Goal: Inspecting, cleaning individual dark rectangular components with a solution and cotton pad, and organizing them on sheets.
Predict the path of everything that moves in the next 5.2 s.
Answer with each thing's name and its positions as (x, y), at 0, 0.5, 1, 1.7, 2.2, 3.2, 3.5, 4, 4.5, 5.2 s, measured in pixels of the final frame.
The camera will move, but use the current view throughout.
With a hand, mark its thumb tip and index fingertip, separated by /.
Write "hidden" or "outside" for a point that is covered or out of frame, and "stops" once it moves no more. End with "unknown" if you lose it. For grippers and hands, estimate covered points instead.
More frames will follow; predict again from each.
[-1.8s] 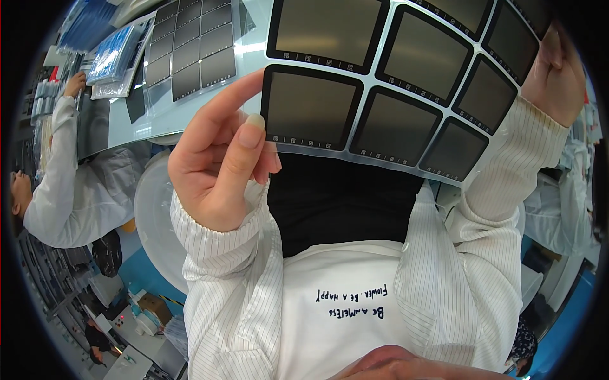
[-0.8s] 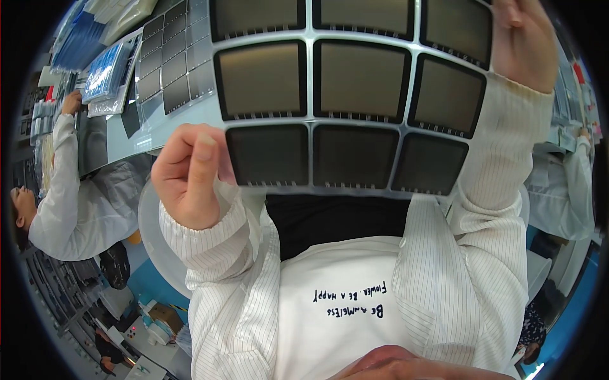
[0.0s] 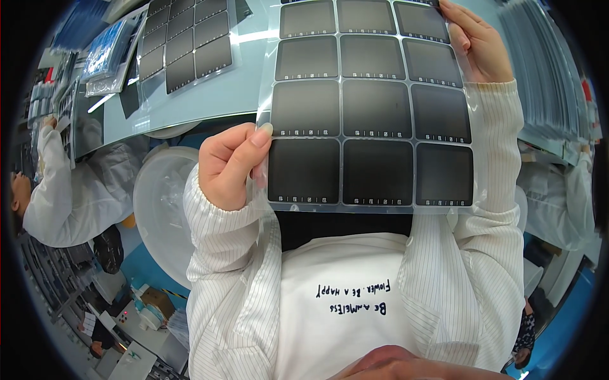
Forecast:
clear sheet of dark rectangular panels: (371, 60) (372, 63) (369, 73) (368, 108) (365, 104) (363, 27) (360, 12) (365, 12) stops
white wadded cotton pad: hidden hidden hidden (481, 40) (481, 40) (481, 40) (481, 40) (482, 49) (489, 44) (449, 11)
left hand: (259, 129)/(256, 168) (263, 138)/(258, 176) (266, 156)/(259, 185) (276, 206)/(264, 213) (274, 200)/(262, 210) (299, 74)/(278, 96) (291, 59)/(270, 83) outside/(180, 3) outside (300, 8)/outside
right hand: (447, 4)/(438, 5) (446, 5)/(434, 6) (451, 8)/(438, 9) (465, 36)/(446, 23) (454, 34)/(435, 27) outside (469, 1)/outside (471, 54)/(479, 40) (484, 45)/(476, 36) (454, 21)/(425, 12)

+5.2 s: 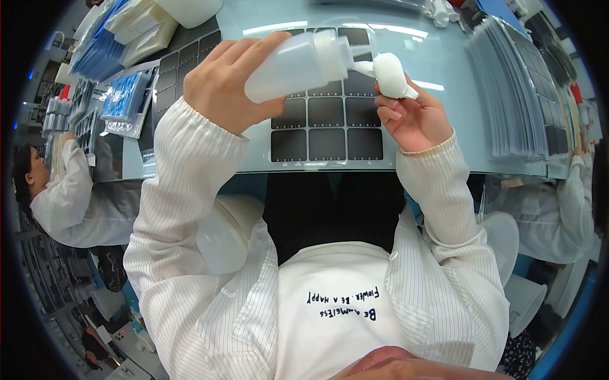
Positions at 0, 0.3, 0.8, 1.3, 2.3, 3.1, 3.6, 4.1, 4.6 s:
white wadded cotton pad: (390, 75) (383, 80) (378, 83) (375, 83) (331, 112) (323, 126) (327, 115) (324, 76) (272, 124)
translucent plastic squeeze bottle: (284, 69) (284, 76) (271, 67) (272, 66) (240, 18) hidden hidden hidden hidden
left hand: (273, 89)/(289, 37) (267, 92)/(295, 46) (259, 73)/(299, 38) (258, 71)/(299, 38) outside (253, 128)/(257, 103) (257, 143)/(264, 111) (256, 137)/(261, 104) (246, 137)/(244, 98)
right hand: (406, 76)/(381, 72) (397, 77)/(375, 76) (393, 78)/(376, 79) (392, 79)/(373, 78) (348, 118)/(343, 98) (342, 125)/(342, 106) (344, 123)/(343, 104) (312, 91)/(320, 79) (292, 117)/(286, 97)

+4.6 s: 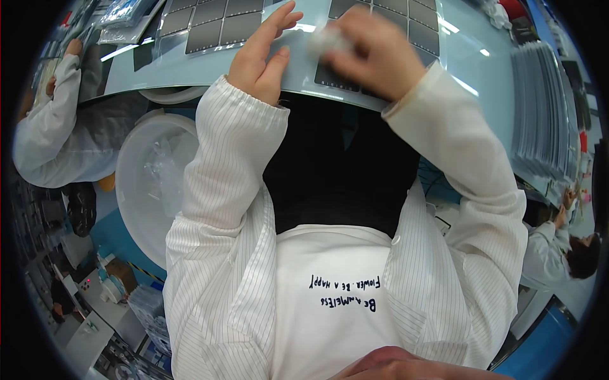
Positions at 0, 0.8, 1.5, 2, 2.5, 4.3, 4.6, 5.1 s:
clear sheet of dark panels with one corner missing: (211, 8) (211, 8) (211, 8) (211, 8) (211, 8) outside outside outside
white wadded cotton pad: (329, 42) (386, 74) (425, 43) (374, 84) (364, 86) outside (367, 42) (289, 12)
left hand: (282, 52)/(298, 5) (288, 67)/(311, 20) (290, 80)/(314, 33) (300, 91)/(326, 44) (299, 97)/(318, 55) (272, 88)/(287, 68) (256, 90)/(273, 61) (195, 61)/(197, 31)
right hand: (344, 47)/(344, 23) (401, 85)/(404, 62) (429, 64)/(432, 42) (400, 90)/(396, 60) (392, 90)/(381, 62) outside (383, 51)/(372, 27) (307, 25)/(299, 3)

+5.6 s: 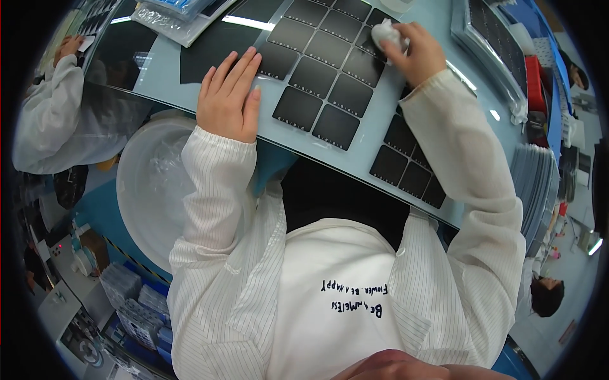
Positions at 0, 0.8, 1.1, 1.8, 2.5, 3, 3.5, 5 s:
white wadded cotton pad: (387, 36) (376, 40) (374, 66) (309, 105) (288, 103) (302, 8) outside (280, 113)
left hand: (251, 90)/(256, 60) (253, 86)/(259, 55) (254, 83)/(260, 53) (252, 91)/(257, 61) (252, 99)/(244, 51) (255, 102)/(242, 52) (261, 97)/(254, 47) (248, 97)/(246, 55)
right hand: (376, 51)/(381, 31) (376, 53)/(386, 35) (372, 83)/(379, 62) (324, 123)/(318, 98) (306, 101)/(301, 73) (299, 35)/(303, 18) outside (298, 118)/(290, 93)

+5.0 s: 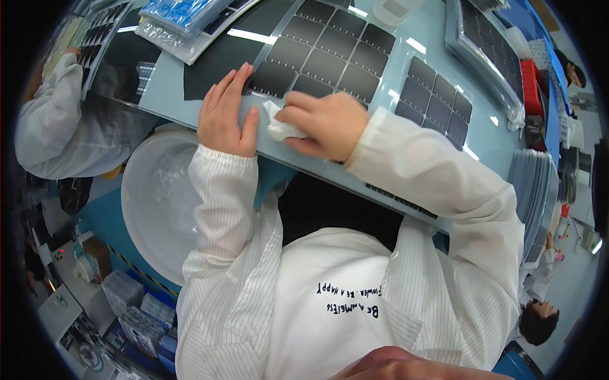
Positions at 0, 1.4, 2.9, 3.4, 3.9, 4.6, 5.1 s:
clear sheet of dark rectangular panels: (426, 125) (426, 125) (414, 125) (414, 137) (408, 151) (558, 216) (543, 202)
clear sheet of dark panels with one corner missing: (323, 66) (323, 66) (323, 66) (323, 66) (323, 66) (323, 66) (315, 52)
white wadded cotton pad: (282, 124) (366, 106) (488, 165) stops
left hand: (250, 108)/(249, 67) (245, 78)/(243, 47) (362, 133)/(352, 104) (360, 139)/(359, 110) (362, 173)/(355, 132) (359, 148)/(363, 128) (317, 107)/(335, 87)
right hand: (299, 129)/(291, 105) (363, 117)/(371, 98) (434, 186)/(440, 173) (447, 201)/(448, 184) (414, 237)/(425, 202) (538, 269)/(539, 273) (536, 251)/(537, 257)

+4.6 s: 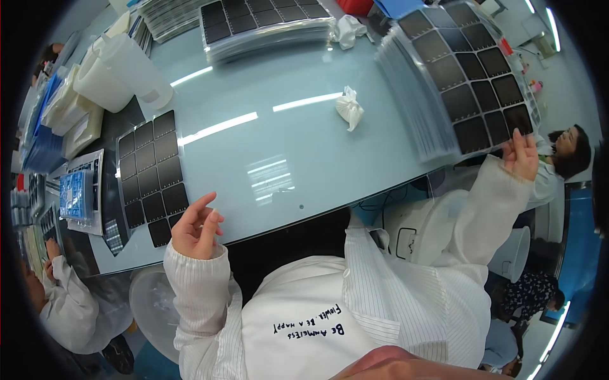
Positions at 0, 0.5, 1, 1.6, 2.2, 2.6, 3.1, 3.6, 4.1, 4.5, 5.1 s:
clear sheet of dark rectangular panels: (471, 66) (459, 70) (459, 72) (453, 72) stops
clear sheet of dark panels with one corner missing: (147, 180) (147, 181) (140, 181) (132, 182) stops
clear sheet of dark rectangular panels: (264, 9) (264, 9) (264, 9) (264, 9) (264, 10) (254, 15) (244, 21) (254, 207) (268, 226) (284, 228) (287, 225)
left hand: (215, 215)/(213, 196) (185, 205)/(184, 181) unknown
right hand: (514, 131)/(518, 134) (503, 114)/(510, 117) (492, 106)/(491, 106) (522, 109)/(527, 102) (264, 38)/(258, 19) (284, 23)/(275, 17) (275, 36)/(274, 29) (318, 205)/(313, 206) (333, 156)/(324, 163) (359, 160)/(350, 166) (372, 162)/(359, 163)

